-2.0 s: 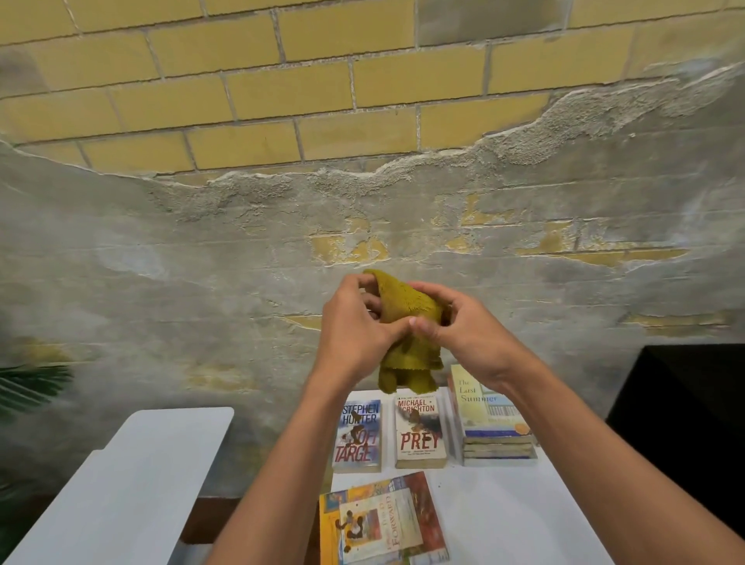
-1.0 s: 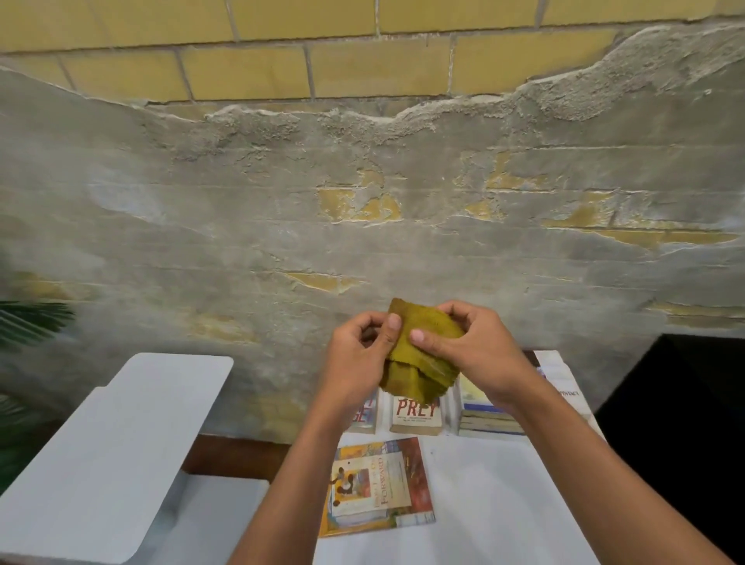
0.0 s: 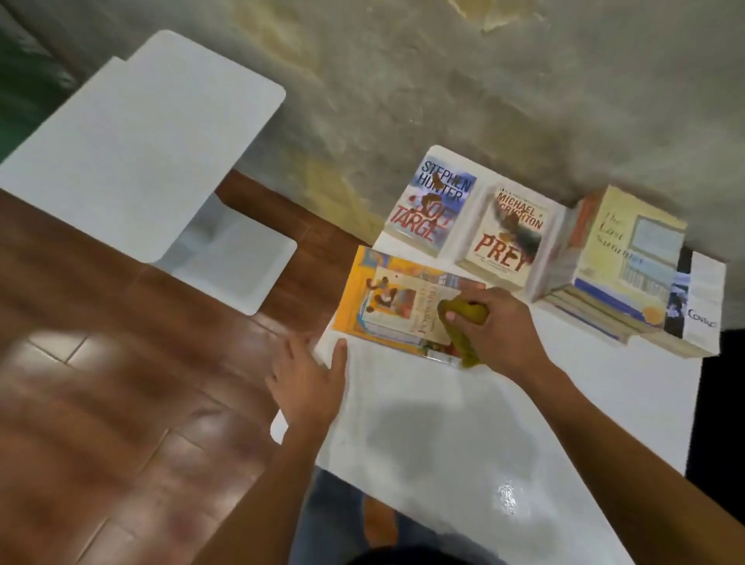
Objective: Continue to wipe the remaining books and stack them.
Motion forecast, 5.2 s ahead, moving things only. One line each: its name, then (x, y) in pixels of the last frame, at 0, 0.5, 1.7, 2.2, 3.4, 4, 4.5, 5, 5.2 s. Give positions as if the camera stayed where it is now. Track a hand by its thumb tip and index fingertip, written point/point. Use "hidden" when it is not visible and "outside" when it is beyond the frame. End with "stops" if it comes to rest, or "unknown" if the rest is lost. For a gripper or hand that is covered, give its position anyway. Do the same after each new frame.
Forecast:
olive-green cloth: (463, 326) (422, 315) (416, 303) (411, 302) (413, 310) (400, 320) (403, 312) stops
left hand: (338, 338)/(309, 342) (359, 324)/(329, 331) (361, 327)/(326, 323) (361, 327)/(327, 324) stops
right hand: (449, 310)/(453, 298) (408, 310)/(416, 298) (396, 294)/(408, 279) (392, 290)/(404, 277) (389, 304)/(402, 289) (383, 311)/(390, 297) (384, 301)/(395, 284) stops

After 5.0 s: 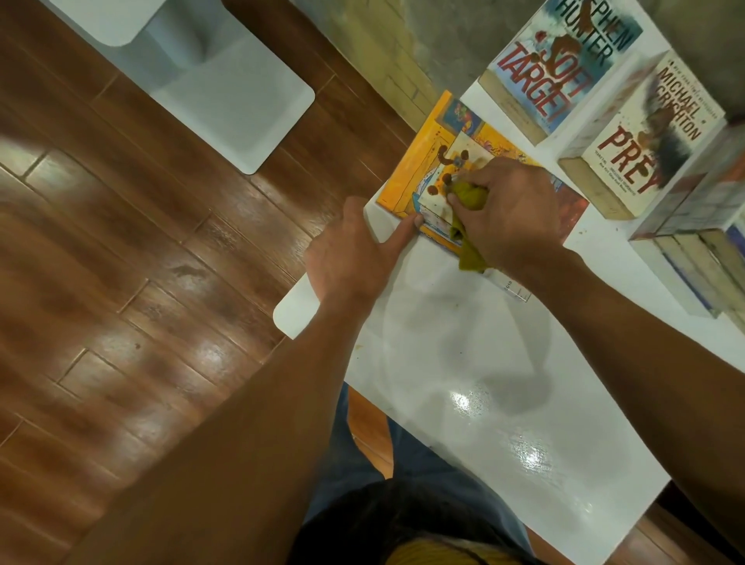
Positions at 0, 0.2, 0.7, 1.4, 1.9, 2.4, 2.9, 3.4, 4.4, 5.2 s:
olive-green cloth: (468, 210) (475, 205) (476, 205) (452, 211) (442, 212) (464, 218) (467, 214) (480, 172) (461, 181) (469, 159)
right hand: (449, 189)/(465, 171) (452, 183)/(470, 166) (457, 183)/(470, 167) (436, 190)/(442, 177) (425, 198)/(430, 185) (449, 204)/(454, 190) (454, 195)/(461, 177) (458, 146)/(477, 126) (436, 159)/(452, 145) (443, 130)/(461, 114)

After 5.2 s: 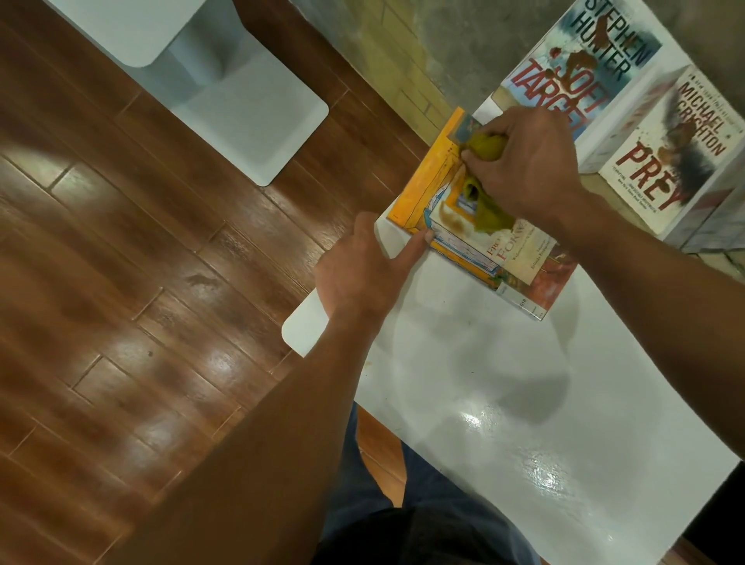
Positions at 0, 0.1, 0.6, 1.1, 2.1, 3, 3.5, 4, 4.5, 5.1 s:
olive-green cloth: (482, 175) (470, 185) (470, 174) (478, 207) (485, 229) (477, 176) (470, 168) (495, 175) (513, 220) (544, 242)
left hand: (428, 227)/(380, 224) (427, 226)/(379, 223) (427, 225)/(380, 219) (429, 225)/(380, 219) (429, 224)/(380, 215) (429, 224)/(379, 216) (430, 223)/(380, 218) (430, 224)/(381, 219) (431, 224)/(382, 217) (410, 218)/(385, 209)
right hand: (455, 146)/(474, 130) (444, 157)/(462, 140) (438, 148)/(454, 129) (448, 194)/(461, 176) (456, 218)/(464, 202) (451, 151)/(465, 139) (446, 132)/(462, 119) (475, 141)/(494, 126) (493, 191)/(511, 180) (592, 204)/(578, 191)

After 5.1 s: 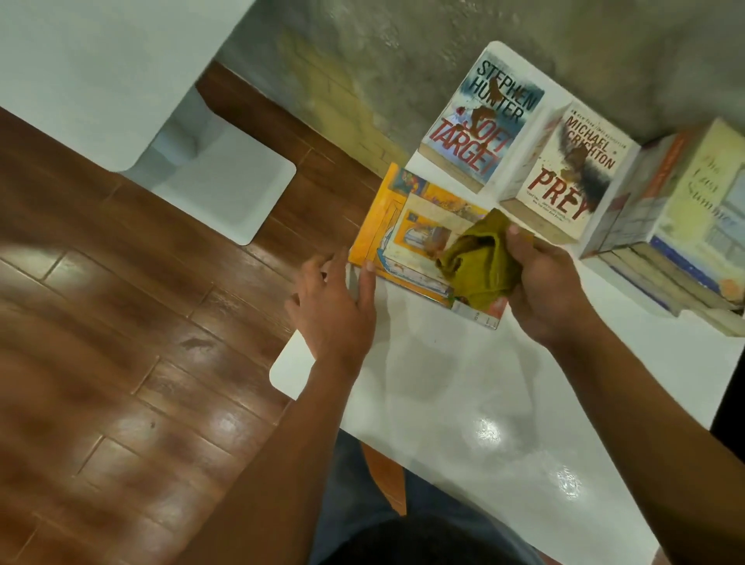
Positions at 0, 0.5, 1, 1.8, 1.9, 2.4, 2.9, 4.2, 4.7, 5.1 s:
olive-green cloth: (480, 261) (496, 280) (471, 268) (372, 240) (371, 241) (372, 242) (432, 267) (373, 225) (430, 229) (488, 245)
left hand: (364, 259)/(345, 254) (382, 257)/(363, 260) (450, 245)/(443, 236) (357, 287)/(345, 263) (359, 288)/(344, 262) (357, 282)/(345, 253) (362, 285)/(344, 254) (396, 313)/(375, 273) stops
right hand: (509, 225)/(498, 216) (509, 274)/(516, 261) (520, 244)/(493, 215) (360, 275)/(365, 249) (361, 276)/(366, 250) (364, 278)/(367, 252) (426, 300)/(427, 272) (372, 248)/(364, 228) (428, 261)/(426, 237) (478, 272)/(478, 245)

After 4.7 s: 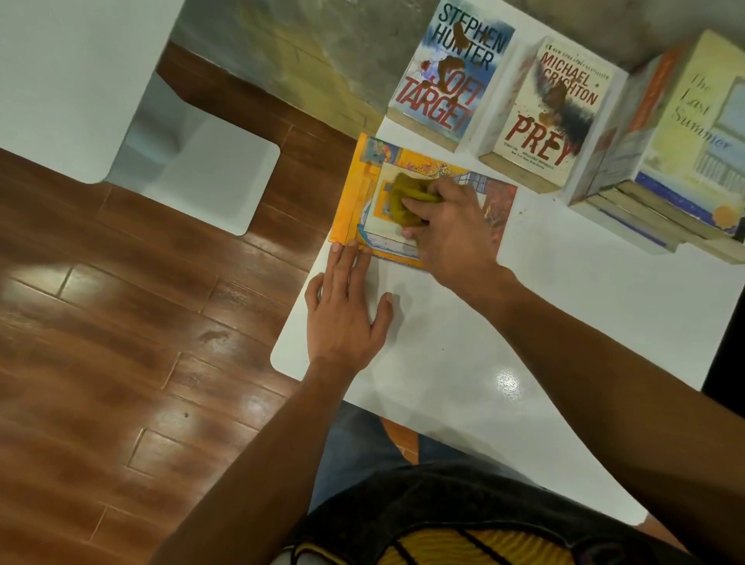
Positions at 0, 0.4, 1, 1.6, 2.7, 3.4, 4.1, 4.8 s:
olive-green cloth: (409, 198) (472, 205) (491, 205) (502, 201) (442, 162) (513, 198) (547, 295) (565, 340)
orange book 'From This Day Forward': (419, 210) (419, 210) (419, 210) (419, 210) (419, 210) (419, 210) (419, 210) (437, 219)
left hand: (384, 289)/(358, 251) (384, 290)/(359, 252) (386, 288)/(360, 250) (387, 289)/(361, 250) (385, 289)/(358, 252) (385, 288)/(357, 251) (362, 247)/(321, 249) (388, 229)/(386, 258)
right hand: (410, 231)/(406, 206) (463, 235)/(461, 208) (487, 234)/(488, 206) (494, 216)/(502, 198) (433, 188)/(439, 169) (494, 230)/(498, 206) (532, 285)/(537, 278) (548, 323)/(556, 305)

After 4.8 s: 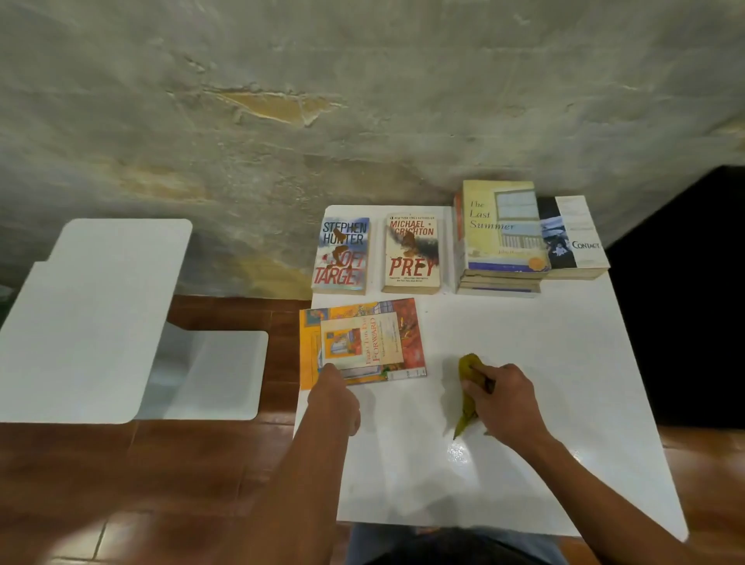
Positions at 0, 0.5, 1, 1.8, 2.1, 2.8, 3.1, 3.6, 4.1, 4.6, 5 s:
olive-green cloth: (471, 387) (473, 392) (474, 421) (432, 401) (431, 402) (453, 413) (452, 409) stops
orange book 'From This Day Forward': (362, 343) (362, 340) (363, 340) (359, 339) (357, 340) (331, 336) (322, 330) (411, 302) (501, 257) (499, 240) (500, 232)
left hand: (334, 362)/(343, 383) (348, 364)/(349, 371) (295, 357)/(288, 382) (293, 352)/(312, 372) (296, 363)/(315, 366) (259, 341)/(282, 340) (250, 308)/(274, 312) (354, 201)/(369, 233) (446, 179)/(473, 194) (461, 207)/(485, 219) (467, 198)/(484, 214)
right hand: (468, 379)/(472, 363) (471, 384)/(470, 374) (470, 385)/(472, 403) (435, 370)/(422, 373) (435, 371)/(420, 373) (460, 387)/(453, 397) (461, 378)/(464, 366) (499, 270)/(463, 272) (610, 229)/(550, 233) (573, 205)/(538, 213) (562, 196)/(532, 217)

